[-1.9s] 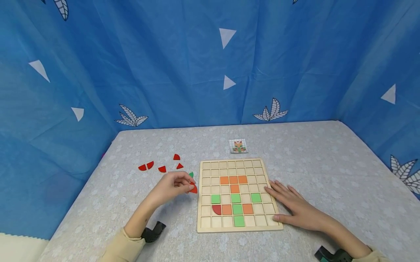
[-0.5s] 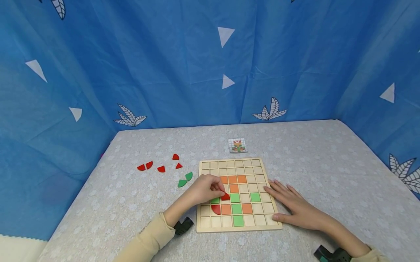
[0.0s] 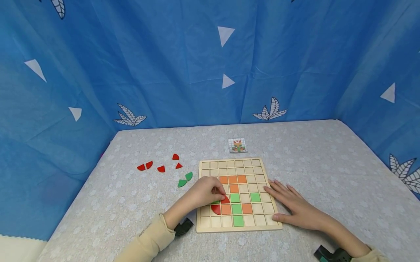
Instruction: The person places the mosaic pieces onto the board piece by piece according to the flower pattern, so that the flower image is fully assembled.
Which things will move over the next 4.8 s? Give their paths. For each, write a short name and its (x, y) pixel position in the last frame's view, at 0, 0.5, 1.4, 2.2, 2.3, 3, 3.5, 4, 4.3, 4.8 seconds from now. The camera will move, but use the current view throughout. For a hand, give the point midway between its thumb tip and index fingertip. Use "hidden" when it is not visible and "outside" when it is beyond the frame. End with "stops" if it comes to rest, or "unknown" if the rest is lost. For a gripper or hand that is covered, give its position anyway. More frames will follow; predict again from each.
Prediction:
red quarter-circle piece: (142, 167) (142, 167) (142, 167) (139, 166) (139, 166) (183, 165) (211, 172) (236, 183) (244, 191) (246, 194)
left hand: (225, 200) (211, 187) (138, 166) (139, 167) (140, 168) (185, 166) (214, 173) (236, 184) (244, 191) (246, 194)

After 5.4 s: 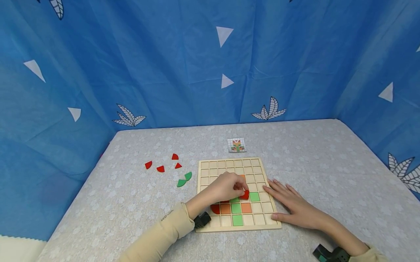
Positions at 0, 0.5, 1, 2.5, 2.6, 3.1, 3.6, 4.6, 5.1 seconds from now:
red quarter-circle piece: (161, 169) (161, 169) (161, 169) (162, 167) (162, 167) (161, 167) (164, 164) (244, 193) (256, 205)
left hand: (246, 194) (246, 197) (244, 191) (160, 168) (160, 168) (157, 169) (161, 162) (243, 192) (254, 205)

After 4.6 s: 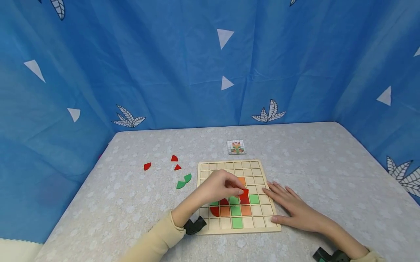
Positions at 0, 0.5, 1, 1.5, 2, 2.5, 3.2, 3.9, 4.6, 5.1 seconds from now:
red quarter-circle piece: (244, 194) (255, 207) stops
green quarter-circle piece: (180, 185) (180, 185) (180, 185) (180, 185) (180, 185) (180, 185) (180, 185) (181, 183) (180, 179) (196, 176)
left hand: (243, 194) (254, 207) (255, 207) (256, 211) (250, 199) (193, 170) (172, 179) (178, 186) (177, 183) (194, 177)

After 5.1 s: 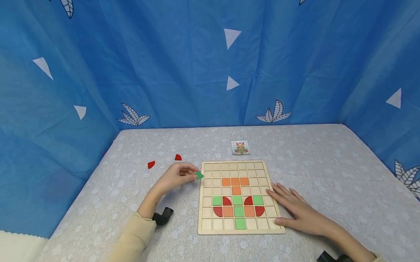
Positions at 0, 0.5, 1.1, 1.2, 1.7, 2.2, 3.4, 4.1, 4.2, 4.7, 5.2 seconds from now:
green quarter-circle piece: (199, 175) (223, 181) (228, 190) stops
green quarter-circle piece: (191, 177) (191, 177) (191, 177) (191, 177) (191, 177) (191, 177) (194, 176) (213, 172) (220, 174) (243, 185) (245, 189)
left hand: (197, 177) (222, 181) (227, 189) (227, 189) (227, 190) (199, 173) (191, 179) (212, 172) (219, 173) (243, 183) (245, 186)

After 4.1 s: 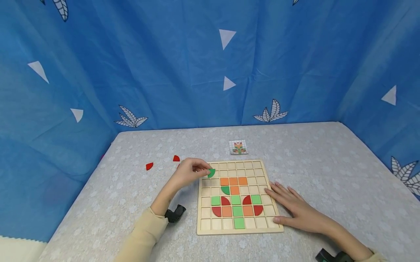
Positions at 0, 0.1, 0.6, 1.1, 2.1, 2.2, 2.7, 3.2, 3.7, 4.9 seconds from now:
green quarter-circle piece: (211, 172) (218, 174) (241, 184) (243, 189) stops
left hand: (210, 172) (217, 173) (241, 183) (243, 186) (242, 192) (242, 192) (242, 192) (243, 183) (176, 153) (145, 166)

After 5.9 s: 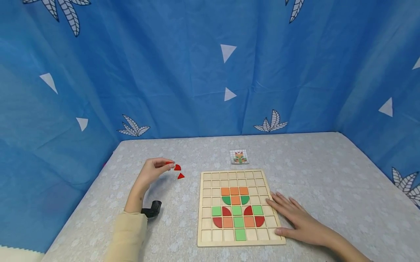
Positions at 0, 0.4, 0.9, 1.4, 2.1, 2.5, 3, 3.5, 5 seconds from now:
red quarter-circle piece: (170, 163) (185, 161) (213, 168) (223, 178) (224, 182) stops
left hand: (171, 165) (185, 164) (211, 165) (222, 178) (224, 181) (225, 183) (224, 180) (183, 157) (172, 168)

